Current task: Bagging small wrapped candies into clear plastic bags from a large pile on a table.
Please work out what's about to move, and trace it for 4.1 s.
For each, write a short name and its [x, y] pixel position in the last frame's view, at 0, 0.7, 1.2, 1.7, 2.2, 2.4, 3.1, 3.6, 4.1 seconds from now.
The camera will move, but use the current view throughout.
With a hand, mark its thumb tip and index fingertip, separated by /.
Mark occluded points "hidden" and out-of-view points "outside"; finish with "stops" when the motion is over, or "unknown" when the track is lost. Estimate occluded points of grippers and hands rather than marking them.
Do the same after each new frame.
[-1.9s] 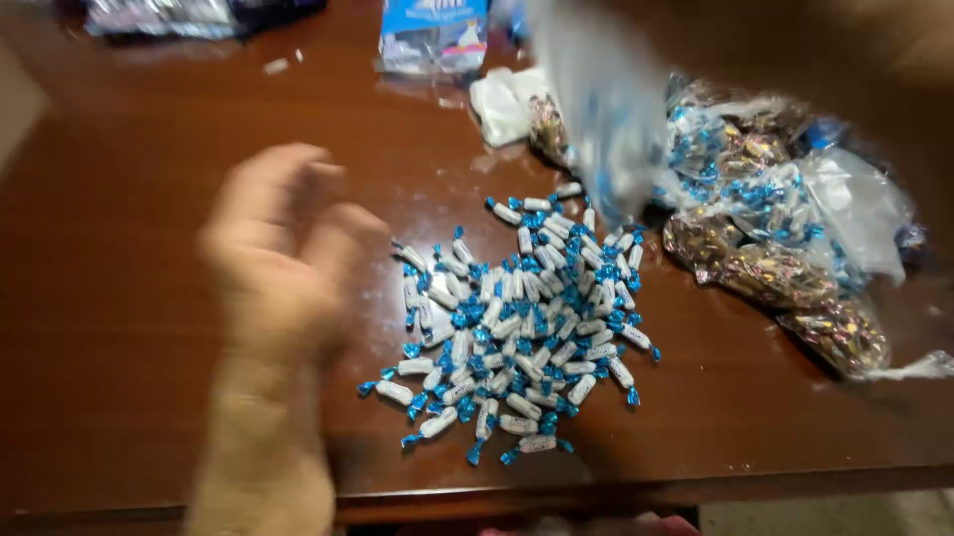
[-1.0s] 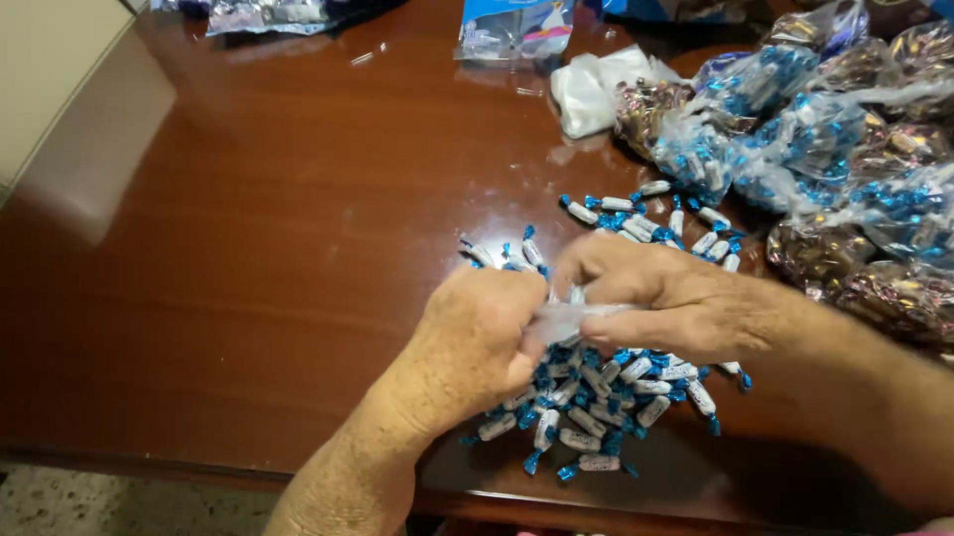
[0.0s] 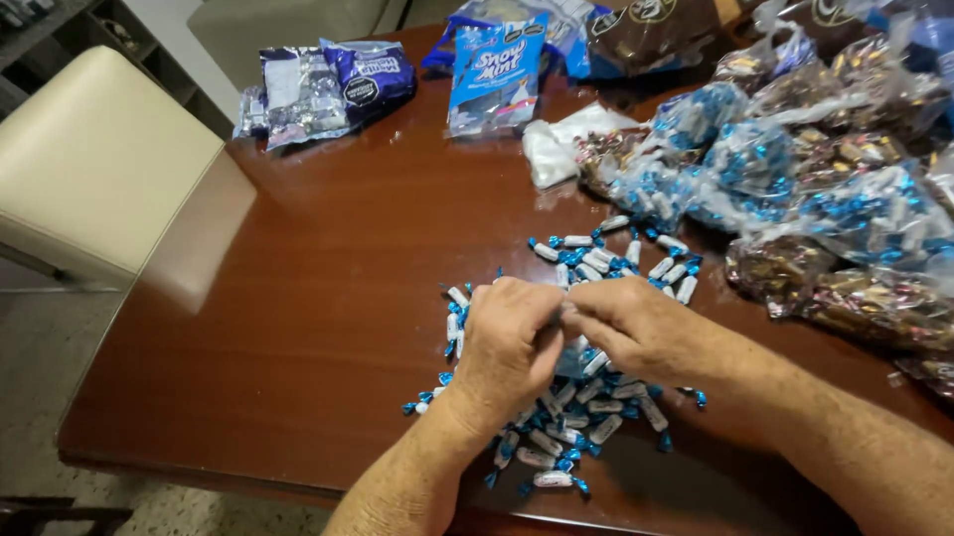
filled clear bag of blue-and-white candies: [571, 357] [547, 384] [554, 366] [552, 377] [753, 137] [836, 108] stops
small clear plastic bag: outside outside outside outside outside outside outside outside [614, 242]
left hand: [552, 327]/[561, 315] [547, 330]/[540, 342] [550, 305]/[550, 315] [558, 319]/[551, 331] [531, 300]/[534, 300] [541, 306]/[543, 293] [559, 339]/[549, 340] [553, 335]/[536, 339] [558, 327]/[527, 248]
right hand: [564, 322]/[577, 337] [558, 326]/[536, 298] [559, 305]/[563, 306] [565, 315]/[589, 332] [813, 110]/[799, 94] [750, 236]/[725, 230] outside outside [656, 234]/[676, 203]

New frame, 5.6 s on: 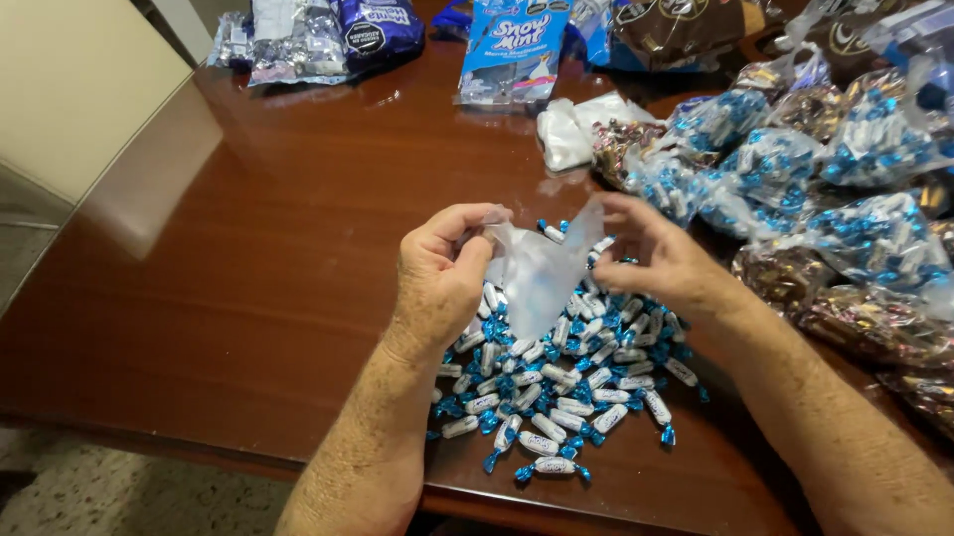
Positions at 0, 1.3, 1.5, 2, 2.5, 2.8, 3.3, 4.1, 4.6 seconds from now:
small clear plastic bag: [540, 271] [522, 233] [398, 227] [389, 253] [364, 229] [360, 232] [398, 248] [490, 327] [466, 296]
pile of blue-and-white wrapped candies: [559, 365] [559, 365] [572, 322] [573, 299] [504, 320] stops
left hand: [489, 237]/[508, 216] [453, 224]/[466, 238] [345, 206]/[340, 208] [342, 220]/[353, 208] [325, 208]/[322, 211] [315, 231]/[315, 204] [378, 232]/[377, 220] [488, 284]/[492, 276] [455, 230]/[457, 255]
right hand: [602, 270]/[592, 213] [576, 304]/[587, 265] [499, 487]/[461, 432] [474, 436]/[441, 395] [635, 234]/[604, 218] [595, 217]/[593, 206] [591, 237]/[600, 207] [583, 243]/[568, 233] [517, 221]/[507, 226]

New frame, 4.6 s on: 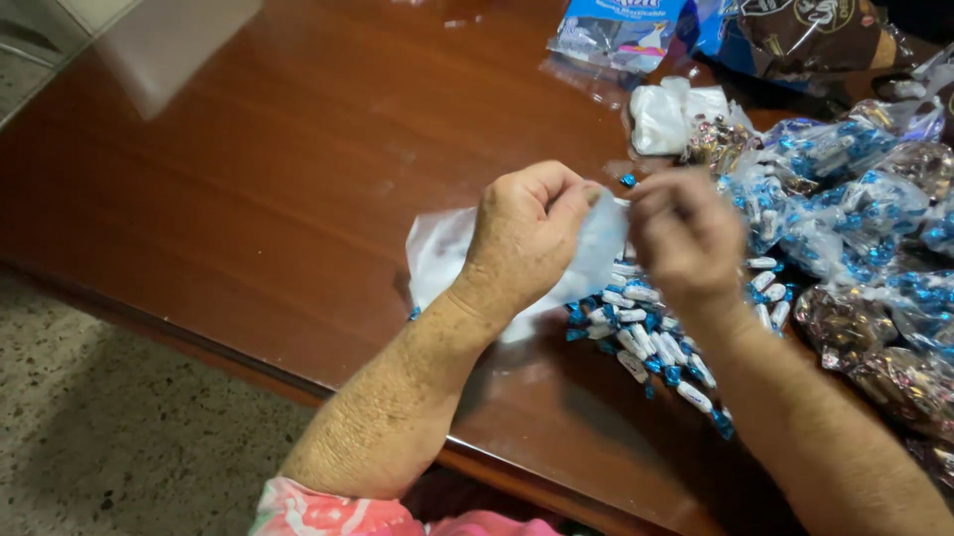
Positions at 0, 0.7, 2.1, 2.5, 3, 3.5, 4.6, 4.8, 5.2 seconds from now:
small clear plastic bag: [589, 261] [576, 244] [413, 153] [531, 205] [553, 212] [557, 219] [567, 238] [575, 240] [568, 242]
handful of blue-and-white candies: hidden hidden hidden [653, 237] [652, 203] [717, 182] [714, 256] [709, 264] [688, 209]
left hand: [592, 186]/[583, 213] [570, 166]/[569, 192] [358, 107]/[378, 112] [511, 135]/[520, 152] [533, 145]/[540, 166] [550, 160]/[543, 187] [571, 182]/[561, 208] [575, 187]/[560, 216] [568, 183]/[554, 215]
right hand: [654, 194]/[640, 197] [690, 144]/[698, 140] [478, 265]/[489, 243] [654, 185]/[647, 187] [655, 193]/[645, 179] [692, 177]/[697, 171] [718, 245]/[706, 239] [717, 259]/[704, 245] [678, 227]/[688, 195]

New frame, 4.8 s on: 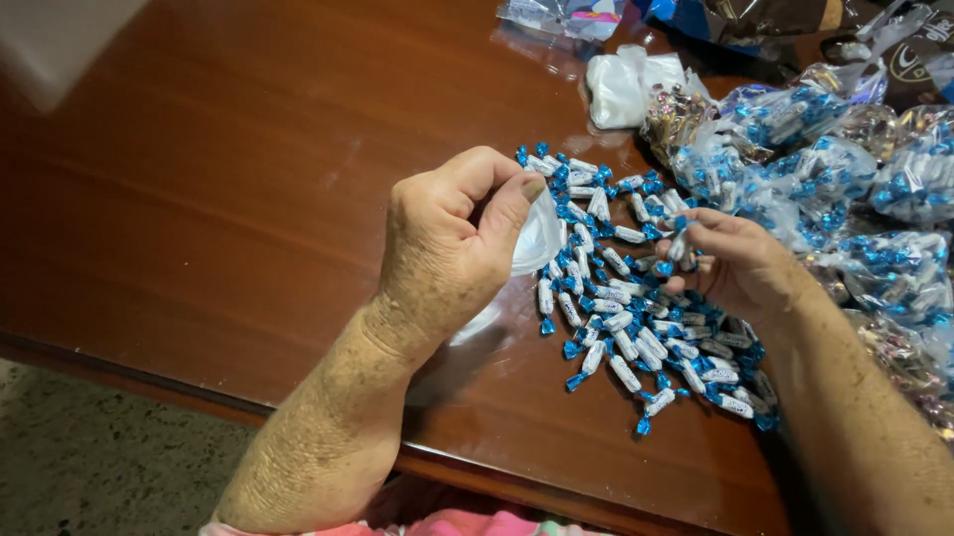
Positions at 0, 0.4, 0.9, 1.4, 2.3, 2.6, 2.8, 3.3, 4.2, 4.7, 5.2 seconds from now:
small clear plastic bag: [537, 238] [529, 239] [481, 272] [402, 190] [440, 197] [432, 195] [448, 199] [465, 211] [446, 226] [431, 200] [413, 243]
handful of blue-and-white candies: [675, 243] [655, 194] [490, 207] hidden hidden hidden hidden hidden hidden hidden hidden
handful of blue-and-white candies: hidden hidden hidden hidden hidden [548, 147] [549, 151] [556, 166] hidden hidden hidden
left hand: [532, 179]/[518, 211] [526, 173]/[513, 210] [462, 151]/[480, 163] [337, 125]/[362, 135] [392, 124]/[409, 149] [379, 117]/[399, 144] [399, 118]/[414, 144] [424, 122]/[433, 163] [419, 131]/[434, 155] [396, 122]/[414, 159] [376, 110]/[404, 138]
right hand: [683, 237]/[669, 223] [645, 214]/[654, 179] [495, 224]/[522, 217] [539, 169]/[537, 147] [535, 199]/[524, 187] [516, 177]/[519, 169] [487, 200]/[500, 208] [545, 194]/[534, 183] [514, 207]/[521, 183] [441, 136]/[416, 119] [465, 177]/[476, 191]

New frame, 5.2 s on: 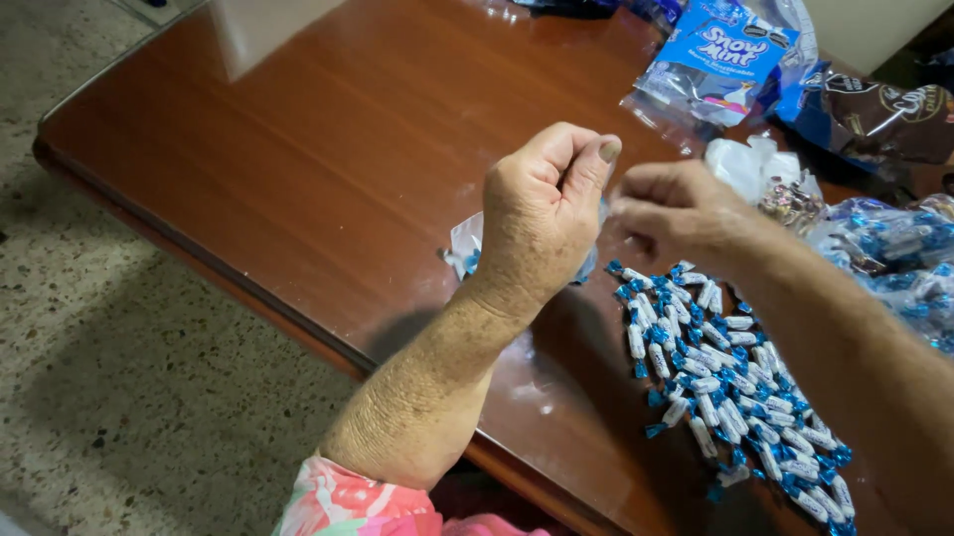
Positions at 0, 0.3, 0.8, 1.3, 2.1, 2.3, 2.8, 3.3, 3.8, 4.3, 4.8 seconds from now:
small clear plastic bag: [587, 250] [593, 240] [608, 184] [541, 154] [620, 230] [600, 278] [609, 244] [633, 211] [643, 214] [639, 236] [635, 241]
handful of blue-and-white candies: hidden hidden hidden [554, 247] [718, 198] [613, 220] [613, 190] hidden hidden hidden hidden
handful of blue-and-white candies: hidden hidden hidden hidden hidden hidden hidden hidden [696, 255] [741, 160] [765, 154]
left hand: [600, 137]/[609, 165] [610, 140]/[610, 168] [589, 139]/[583, 144] [517, 113]/[516, 111] [618, 154]/[605, 187] [620, 161]/[613, 188] [603, 164]/[610, 172] [596, 146]/[593, 170] [614, 152]/[608, 173] [620, 158]/[609, 190] [615, 161]/[602, 193]
right hand: [613, 210]/[618, 225] [600, 204]/[603, 212] [679, 132]/[677, 154] [561, 253]/[552, 227] [704, 206]/[689, 193] [620, 231]/[632, 231] [616, 219]/[631, 221] [717, 230]/[676, 220] [704, 269]/[690, 251] [741, 175]/[758, 138] [748, 162]/[778, 134]

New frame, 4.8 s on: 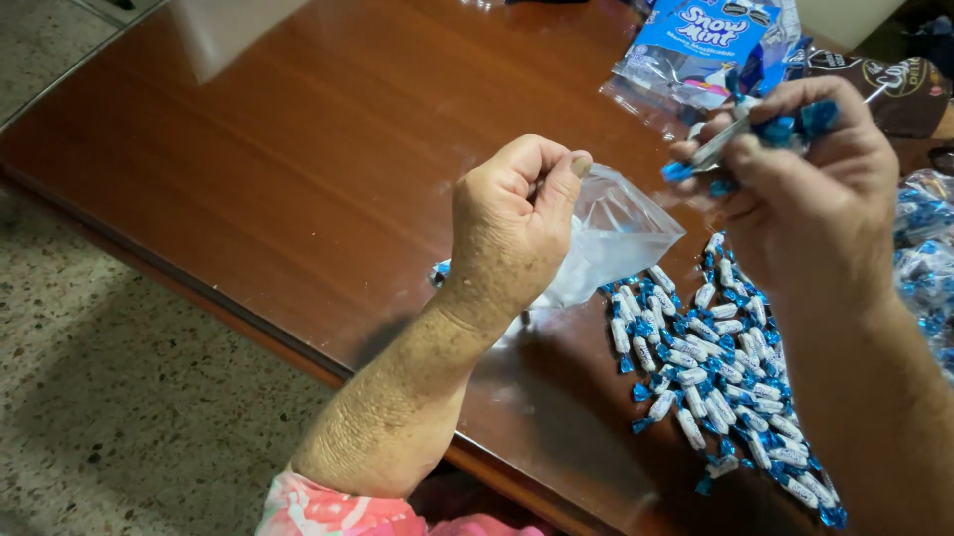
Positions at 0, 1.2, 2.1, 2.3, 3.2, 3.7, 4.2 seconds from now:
small clear plastic bag: [608, 238] [599, 219] [592, 226] [595, 230] [601, 224] [614, 224] [611, 229]
handful of blue-and-white candies: hidden hidden [676, 218] [721, 187] hidden hidden hidden
handful of blue-and-white candies: hidden hidden hidden hidden hidden [702, 281] [680, 287]
right hand: [722, 150]/[750, 121] [657, 225]/[657, 205] [655, 234]/[649, 226] [699, 193]/[697, 169] [668, 316]/[673, 294] [688, 292]/[685, 292] [671, 303]/[669, 309]

